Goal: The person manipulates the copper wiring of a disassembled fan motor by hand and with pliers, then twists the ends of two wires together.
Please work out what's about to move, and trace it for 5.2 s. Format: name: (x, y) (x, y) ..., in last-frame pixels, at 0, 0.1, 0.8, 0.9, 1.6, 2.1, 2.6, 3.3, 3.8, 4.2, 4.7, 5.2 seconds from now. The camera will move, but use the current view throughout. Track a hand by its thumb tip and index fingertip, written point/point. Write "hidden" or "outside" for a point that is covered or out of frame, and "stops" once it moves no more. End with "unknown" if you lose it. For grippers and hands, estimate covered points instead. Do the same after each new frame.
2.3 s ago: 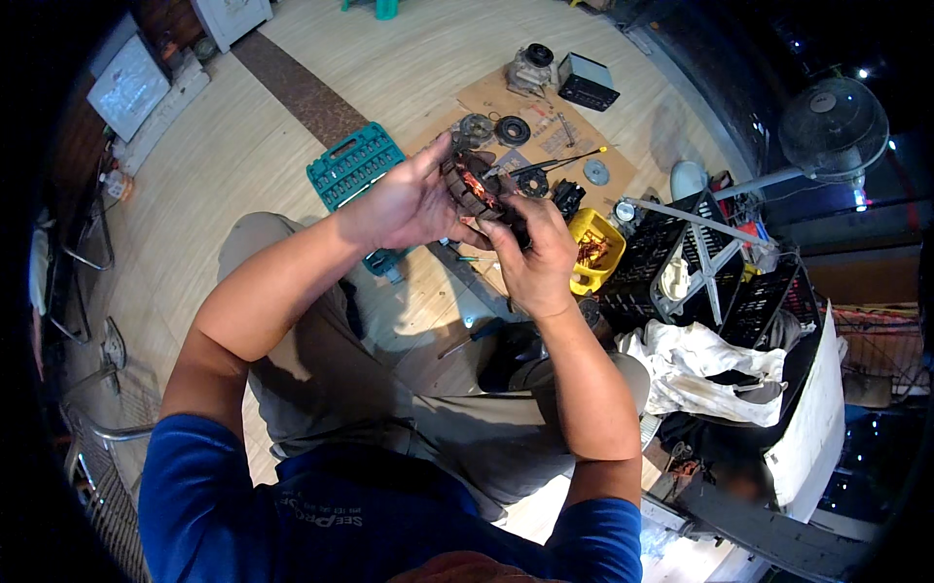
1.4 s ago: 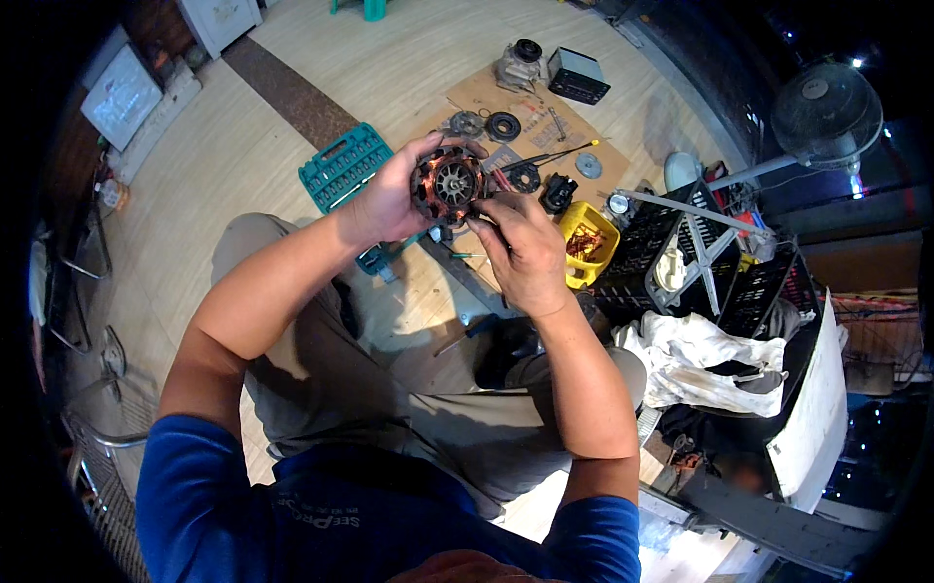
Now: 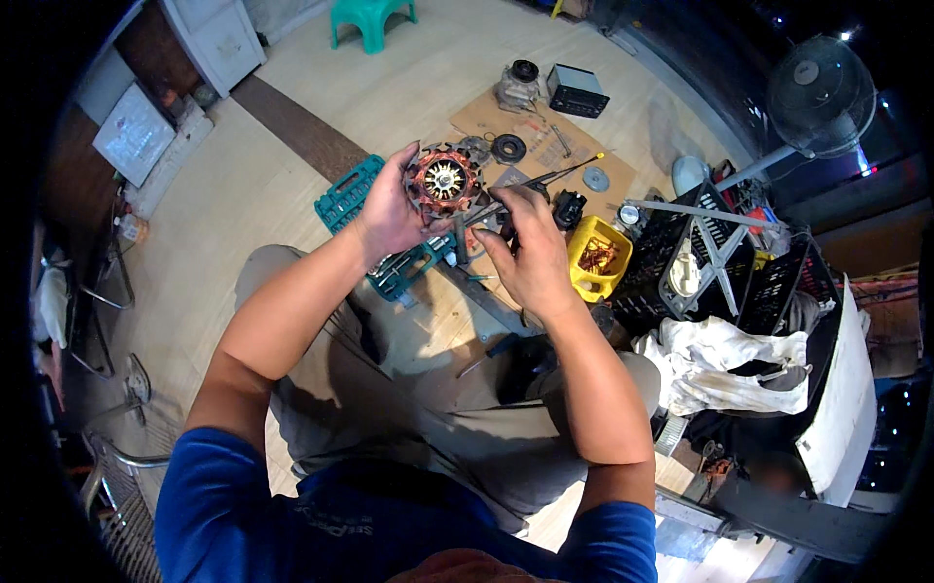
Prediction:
fan motor rotor with copper windings: (444, 181) (441, 181) (444, 190) (444, 195) (454, 217) (454, 217) (469, 215) (510, 191) (518, 193) (514, 195) (517, 203) (508, 206)
left hand: (413, 144)/(465, 157) (411, 144)/(462, 159) (416, 149)/(468, 168) (418, 152)/(468, 172) (433, 172)/(479, 192) (433, 169)/(478, 193) (452, 179)/(483, 188) (479, 213)/(480, 164) (477, 206)/(488, 194) (475, 207)/(484, 192) (477, 209)/(485, 194) (475, 200)/(482, 197)
right hand: (484, 236)/(497, 191) (483, 239)/(495, 195) (484, 241)/(495, 204) (485, 236)/(498, 204) (492, 226)/(505, 224) (488, 225)/(499, 228) (504, 211)/(502, 218) (543, 196)/(530, 174) (555, 193)/(535, 176) (571, 190)/(532, 178) stops

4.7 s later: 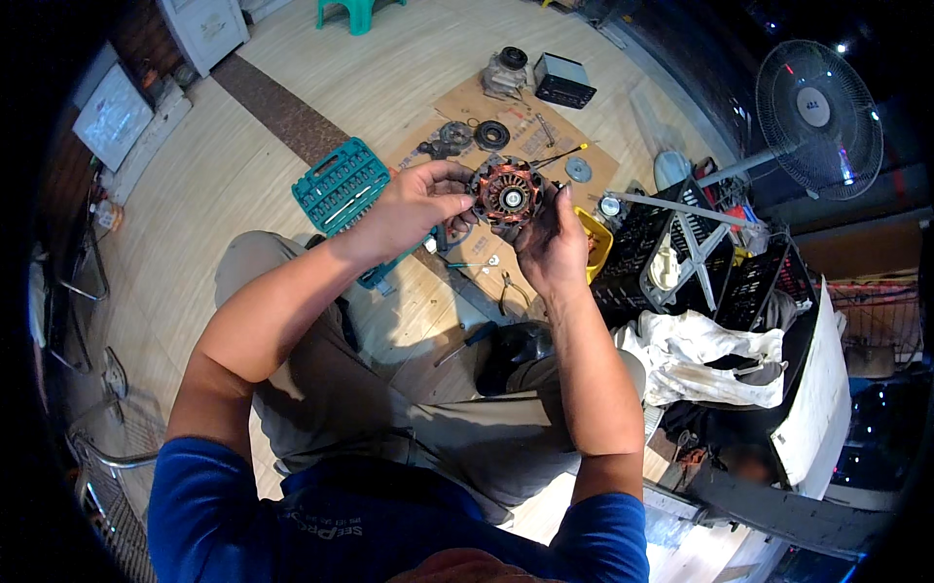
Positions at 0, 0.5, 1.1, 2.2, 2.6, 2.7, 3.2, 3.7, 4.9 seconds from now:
fan motor rotor with copper windings: (509, 194) (500, 196) (499, 200) (486, 205) (478, 206) (479, 208) (475, 209) (477, 218) (471, 215)
right hand: (570, 184)/(522, 170) (569, 185)/(522, 173) (568, 187)/(515, 176) (558, 193)/(509, 180) (517, 204)/(503, 182) (512, 207)/(501, 182) (502, 209)/(499, 184) (499, 218)/(499, 195) (504, 210)/(496, 195)

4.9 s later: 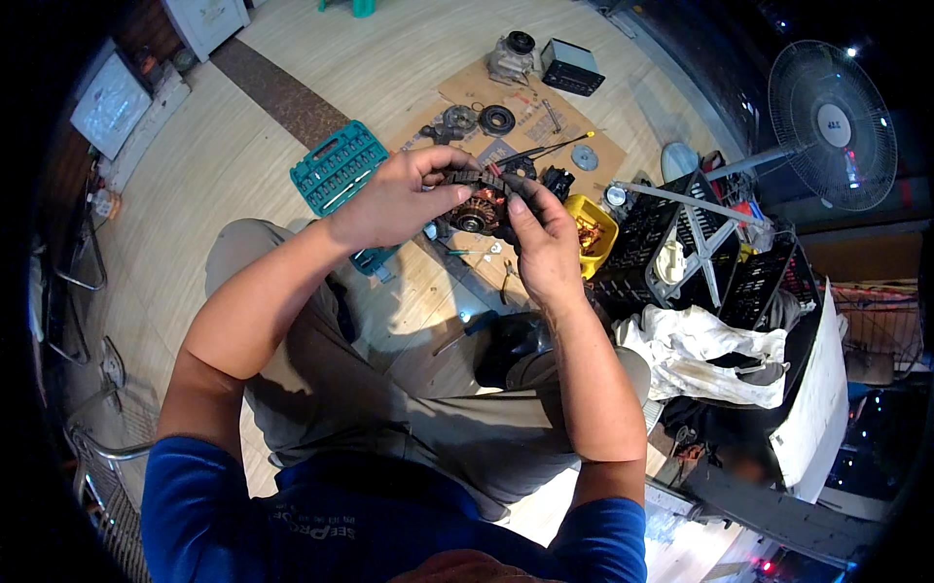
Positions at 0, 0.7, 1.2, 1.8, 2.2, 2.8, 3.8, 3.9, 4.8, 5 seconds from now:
fan motor rotor with copper windings: (476, 203) (478, 206) (473, 204) (476, 201) (483, 199) (488, 200) (495, 182) stops
left hand: (467, 192)/(475, 174) (468, 186)/(475, 170) (467, 179)/(475, 169) (462, 173)/(475, 163) (460, 170)/(475, 165) (462, 170)/(479, 166) (460, 171)/(479, 147) (460, 172)/(479, 148) (459, 168)/(477, 160) (458, 169)/(476, 161)
right hand: (511, 199)/(503, 182) (517, 196)/(503, 185) (515, 197)/(503, 185) (520, 197)/(505, 185) (529, 193)/(512, 178) (549, 185)/(524, 176) (532, 194)/(526, 174) stops

